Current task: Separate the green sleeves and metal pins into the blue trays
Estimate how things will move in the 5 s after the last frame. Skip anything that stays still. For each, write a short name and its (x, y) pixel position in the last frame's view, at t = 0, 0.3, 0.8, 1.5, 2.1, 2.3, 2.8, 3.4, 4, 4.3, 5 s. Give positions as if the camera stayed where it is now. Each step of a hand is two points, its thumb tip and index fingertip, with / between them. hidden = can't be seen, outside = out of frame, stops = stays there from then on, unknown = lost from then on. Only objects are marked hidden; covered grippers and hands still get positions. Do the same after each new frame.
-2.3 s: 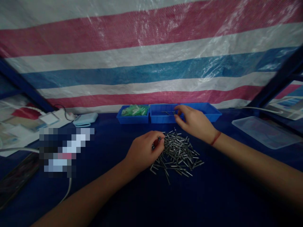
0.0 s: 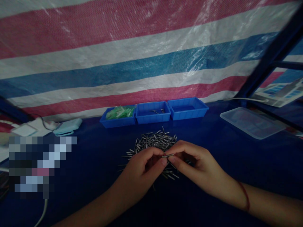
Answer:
left hand: (166, 159)/(167, 163) (161, 160)/(163, 161) (162, 162)/(165, 161) (155, 158)/(157, 149) (151, 158)/(151, 156) (157, 162)/(153, 157) (149, 153)/(148, 155) (160, 154)/(161, 154) (164, 157)/(164, 161) (162, 155)/(162, 158) (161, 155)/(157, 159)
right hand: (170, 157)/(165, 157) (171, 162)/(167, 160) (170, 163)/(162, 164) (159, 107)/(160, 107) (167, 144)/(163, 141) (166, 146)/(162, 144) (167, 147)/(162, 148) (165, 152)/(162, 154) (166, 153)/(163, 154) (165, 154)/(162, 153) (165, 154)/(160, 157)

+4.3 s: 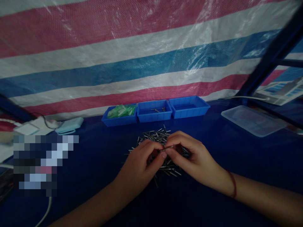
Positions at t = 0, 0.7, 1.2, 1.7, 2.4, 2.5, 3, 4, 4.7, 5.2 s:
metal pin: (167, 148) (163, 150) (162, 103) hidden hidden hidden hidden hidden hidden hidden
metal pin: hidden hidden hidden hidden hidden hidden (163, 148) (163, 149) (160, 152) (160, 104)
left hand: (165, 153)/(165, 155) (164, 152)/(159, 156) (161, 151)/(161, 146) (148, 141)/(150, 143) (153, 151)/(152, 154) (153, 148)/(153, 151) (160, 153)/(161, 153) (161, 153)/(162, 152) (159, 154)/(157, 157) (146, 140)/(148, 132)
right hand: (168, 151)/(165, 150) (167, 151)/(163, 154) (166, 105)/(163, 104) (172, 128)/(169, 123) (174, 130)/(171, 128) (173, 132)/(170, 130) (166, 150)/(164, 150) (166, 151)/(161, 149) (163, 156)/(158, 162) (164, 106)/(160, 103)

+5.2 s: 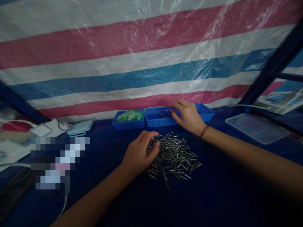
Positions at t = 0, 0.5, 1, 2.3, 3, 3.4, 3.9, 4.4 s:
metal pin: hidden hidden hidden (179, 151) (176, 152) (177, 151) (178, 139) (162, 111)
left hand: (157, 143)/(159, 136) (166, 160)/(167, 158) (168, 160)/(167, 157) (177, 157)/(180, 158) (176, 156)/(176, 156) (173, 153)/(176, 151) (170, 150)/(171, 141) (163, 151)/(167, 149)
right hand: (173, 111)/(169, 109) (184, 136)/(180, 133) (185, 139)/(180, 137) (182, 154)/(179, 148) (182, 154)/(178, 152) (181, 152)/(177, 152) (183, 141)/(177, 142) (164, 115)/(162, 111)

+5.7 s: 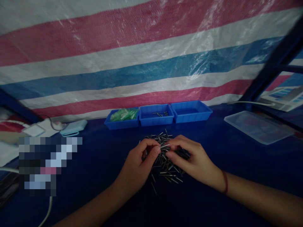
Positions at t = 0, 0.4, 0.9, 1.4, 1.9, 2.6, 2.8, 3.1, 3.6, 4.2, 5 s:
metal pin: (164, 146) (167, 149) (167, 149) (163, 149) (169, 124) hidden hidden hidden hidden hidden hidden
left hand: (158, 148)/(160, 149) (161, 153)/(163, 154) (162, 153)/(164, 154) (162, 153)/(162, 152) (160, 155)/(161, 152) (160, 167)/(157, 161) (161, 165)/(156, 158) (161, 160)/(157, 159) (158, 156)/(158, 157) (162, 158)/(162, 157) (160, 155)/(163, 153)
right hand: (168, 152)/(166, 150) (168, 151)/(167, 152) (167, 151)/(163, 151) (167, 151)/(162, 152) (171, 127)/(168, 127) (171, 145)/(166, 140) (171, 145)/(166, 141) (173, 143)/(168, 140) (167, 155)/(161, 152) (165, 159)/(160, 158) (169, 157)/(169, 153)

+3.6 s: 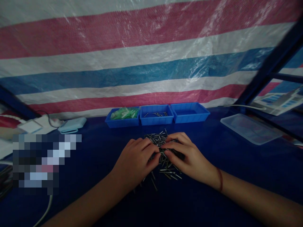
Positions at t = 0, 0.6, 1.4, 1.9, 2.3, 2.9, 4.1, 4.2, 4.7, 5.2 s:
metal pin: (161, 149) (163, 152) (167, 150) (163, 156) (161, 135) hidden hidden hidden hidden hidden
left hand: (159, 154)/(158, 155) (163, 155)/(163, 154) (161, 152)/(164, 150) (160, 152)/(164, 151) (158, 151)/(162, 139) (150, 151)/(153, 149) (162, 162)/(165, 160) (164, 164)/(166, 161) (163, 157)/(164, 156) (164, 156)/(164, 158)
right hand: (168, 153)/(161, 149) (166, 156)/(161, 156) (170, 154)/(170, 151) (169, 163)/(163, 160) (169, 142)/(164, 140) (161, 134)/(157, 126) (166, 155)/(161, 153) (166, 153)/(161, 153) (165, 152)/(161, 150) (164, 152)/(165, 152)

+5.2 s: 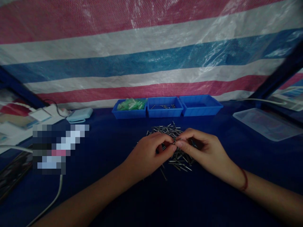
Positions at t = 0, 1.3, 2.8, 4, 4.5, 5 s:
metal pin: (176, 142) (181, 109) hidden hidden hidden hidden
left hand: (175, 147)/(174, 149) (170, 150)/(169, 147) (171, 145)/(172, 146) (176, 147)/(178, 147) (174, 145)/(178, 143) (172, 142)/(177, 141)
right hand: (176, 143)/(176, 144) (188, 111)/(185, 112) (176, 148)/(173, 151) (175, 150)/(169, 151) (175, 148)/(171, 149) (178, 145)/(177, 142)

